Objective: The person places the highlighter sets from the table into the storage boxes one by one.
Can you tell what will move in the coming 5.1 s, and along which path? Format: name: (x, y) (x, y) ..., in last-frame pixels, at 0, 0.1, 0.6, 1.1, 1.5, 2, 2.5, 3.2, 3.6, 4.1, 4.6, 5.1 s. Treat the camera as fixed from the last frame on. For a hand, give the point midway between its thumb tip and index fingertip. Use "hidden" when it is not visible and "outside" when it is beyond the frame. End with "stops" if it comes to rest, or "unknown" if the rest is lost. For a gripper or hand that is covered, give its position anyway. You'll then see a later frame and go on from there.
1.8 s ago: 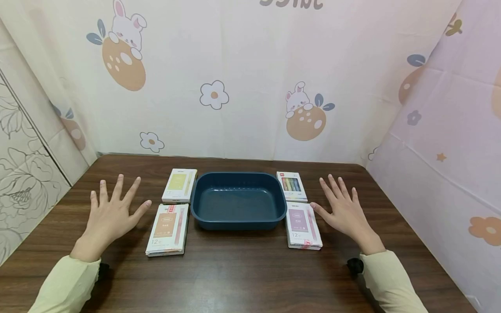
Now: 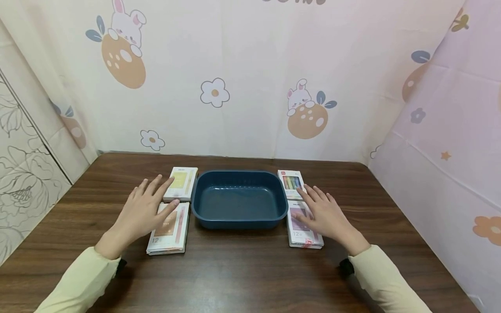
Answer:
white and purple highlighter box: (305, 223) (305, 223) (305, 223) (305, 223) (305, 223) (305, 223) (305, 223) (307, 222) (312, 215) (311, 201) (293, 195) (276, 192)
left hand: (182, 191) (185, 192) (198, 193) (205, 193) (207, 195) stops
right hand: (304, 203) (302, 204) (295, 209) (294, 212) (293, 213) (291, 215) (293, 213) (296, 211) (300, 203) (299, 189) (281, 186) (264, 182)

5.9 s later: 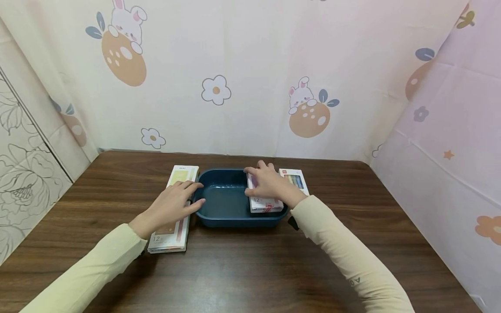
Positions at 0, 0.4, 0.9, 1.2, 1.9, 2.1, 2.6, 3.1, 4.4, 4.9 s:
right hand: (251, 182) (250, 188) (250, 193) (250, 195) (250, 195) (251, 193) (254, 185) (270, 175) (296, 175) (295, 179)

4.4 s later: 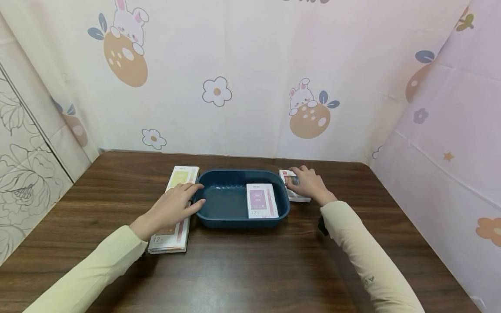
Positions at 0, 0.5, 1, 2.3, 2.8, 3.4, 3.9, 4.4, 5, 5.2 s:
white highlighter box with rainbow pens: (294, 185) (294, 185) (295, 186) (301, 178) (297, 175) (275, 183) (260, 190) (261, 195) stops
right hand: (296, 176) (295, 180) (294, 182) (300, 175) (296, 171) (274, 182) (259, 189) (258, 194) stops

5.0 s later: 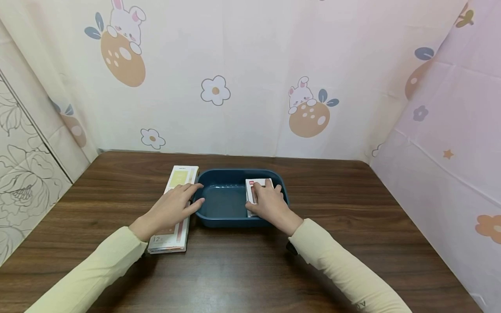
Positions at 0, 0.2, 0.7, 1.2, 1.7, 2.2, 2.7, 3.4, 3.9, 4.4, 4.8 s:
left hand: (210, 195) (210, 195) (210, 195) (210, 195) (209, 195) (203, 192) (192, 200) (196, 211) stops
right hand: (258, 194) (257, 195) (264, 185) (278, 181) (284, 188) stops

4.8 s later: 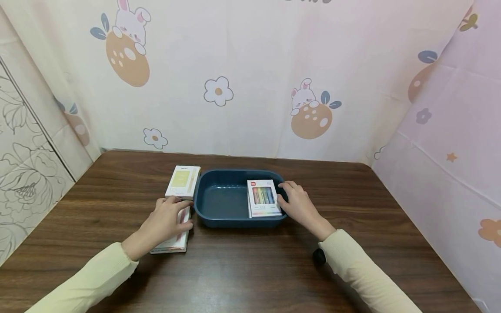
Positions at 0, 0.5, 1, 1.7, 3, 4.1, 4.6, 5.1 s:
white and orange highlighter box: (170, 226) (164, 223) (163, 209) (188, 200) (224, 196) (223, 200) stops
left hand: (197, 214) (191, 210) (191, 196) (217, 188) (248, 184) (247, 194) (247, 193) (239, 183)

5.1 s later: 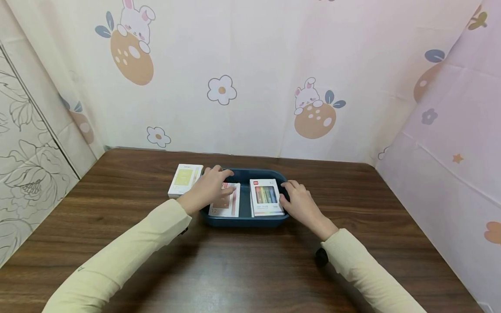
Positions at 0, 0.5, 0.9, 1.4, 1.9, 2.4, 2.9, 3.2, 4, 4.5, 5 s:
white and yellow highlighter box: (186, 181) (186, 181) (186, 181) (186, 181) (186, 181) (186, 181) (186, 182) (185, 182) (181, 179) (183, 169) (196, 170)
left hand: (241, 182) (228, 169) (214, 164) (204, 167) (203, 174) (204, 176) (203, 176) (202, 177) (198, 173) (200, 164) (214, 165)

